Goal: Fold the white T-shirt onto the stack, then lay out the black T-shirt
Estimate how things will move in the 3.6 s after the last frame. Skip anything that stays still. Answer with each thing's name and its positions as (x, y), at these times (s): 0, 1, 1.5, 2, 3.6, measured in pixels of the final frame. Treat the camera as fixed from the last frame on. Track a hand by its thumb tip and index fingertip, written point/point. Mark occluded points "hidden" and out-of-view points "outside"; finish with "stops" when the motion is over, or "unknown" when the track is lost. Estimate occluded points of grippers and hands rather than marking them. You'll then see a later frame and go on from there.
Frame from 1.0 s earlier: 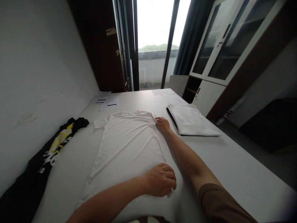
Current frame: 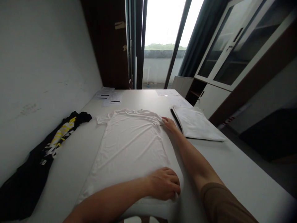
white T-shirt: (132, 151) (131, 150) (131, 150) (131, 149) (123, 149)
left hand: (174, 194)/(177, 194) (169, 187)/(172, 189) (170, 193)/(174, 192) (169, 190)/(173, 191) (137, 181)/(140, 181)
right hand: (163, 120)/(162, 118) (165, 114)/(167, 113) (164, 114)/(165, 113) unknown

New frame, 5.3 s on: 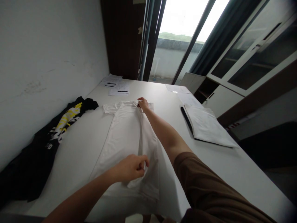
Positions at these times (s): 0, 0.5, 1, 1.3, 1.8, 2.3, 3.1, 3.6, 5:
white T-shirt: (131, 142) (130, 142) (131, 141) (131, 140) (136, 133) (137, 134) stops
left hand: (141, 172)/(148, 169) (139, 176)/(144, 168) (138, 173)/(138, 174) (153, 179)/(157, 172) (160, 184)/(163, 165) (160, 171)/(162, 171) (140, 169)/(142, 172) (143, 170)/(141, 173) (159, 169)/(167, 165)
right hand: (140, 102)/(138, 100) (132, 107)/(131, 107) (154, 106)/(156, 104) (151, 108)/(151, 105) (155, 104)/(154, 102) (154, 124)/(152, 121) (155, 127)/(153, 123) (156, 127)/(153, 123) (150, 133)/(148, 124)

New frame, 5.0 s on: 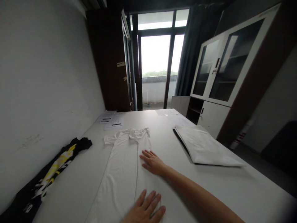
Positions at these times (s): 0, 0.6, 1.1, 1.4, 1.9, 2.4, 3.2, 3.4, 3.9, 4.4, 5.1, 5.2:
white T-shirt: (130, 170) (130, 171) (131, 169) (131, 170) (132, 169) (132, 177) (130, 178) (130, 178) (131, 178) (132, 173) (132, 169) (132, 169)
left hand: (158, 218)/(165, 209) (165, 218)/(169, 208) unknown
right hand: (143, 166)/(139, 156) (141, 155)/(141, 147) (135, 146)/(134, 141) (137, 150)/(136, 142) (147, 165)/(144, 156) (147, 164)/(144, 156) (147, 163)/(144, 156) (147, 163)/(143, 156) (147, 163)/(144, 156) (147, 163)/(144, 155) (144, 140)/(144, 135) (144, 139)/(145, 134)

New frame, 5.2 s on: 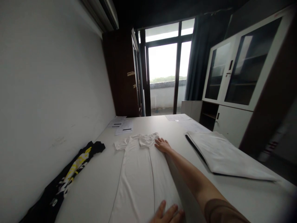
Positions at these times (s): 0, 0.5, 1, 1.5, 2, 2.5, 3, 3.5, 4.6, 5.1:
white T-shirt: (144, 177) (143, 179) (149, 183) (146, 179) (144, 178) (144, 180) (144, 182) (143, 185) (142, 183) (155, 182)
right hand: (155, 145)/(156, 140) (159, 145)/(158, 142) (162, 178)/(159, 173) (157, 207)/(148, 193) (156, 207)/(147, 192) (155, 207)/(146, 193) (154, 195)/(148, 191) (123, 166)/(120, 158) (131, 131)/(130, 133) unknown

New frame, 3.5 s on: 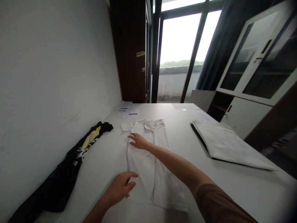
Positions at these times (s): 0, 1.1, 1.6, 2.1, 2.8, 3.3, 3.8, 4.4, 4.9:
white T-shirt: (148, 159) (147, 157) (158, 158) (162, 160) (162, 158) (159, 155) (161, 157) (163, 161) (164, 161)
left hand: (134, 183)/(137, 176) (141, 185)/(145, 187) (160, 193)/(165, 193) (162, 191)/(168, 192) (165, 196)/(170, 195) (171, 207)/(174, 208) (172, 213)/(175, 207) (165, 184)/(169, 176) (157, 180)/(166, 180)
right hand: (131, 143)/(128, 137) (138, 114)/(137, 116) unknown

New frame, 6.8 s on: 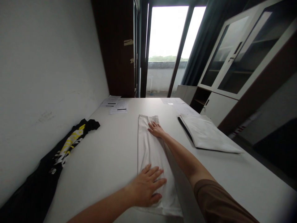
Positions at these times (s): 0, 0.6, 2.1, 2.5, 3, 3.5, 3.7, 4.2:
left hand: (164, 199)/(168, 181) (165, 202)/(170, 185) (146, 169)/(153, 165) (134, 166)/(145, 162) (141, 185)/(150, 163) (144, 180)/(152, 173) (144, 183)/(152, 176) (146, 170)/(150, 175)
right hand: (148, 130)/(149, 124) (152, 147)/(148, 139) (159, 152)/(155, 150) (172, 174)/(164, 171) (171, 184)/(158, 168) (166, 185)/(157, 175) (166, 189)/(155, 172) (170, 176)/(158, 176)

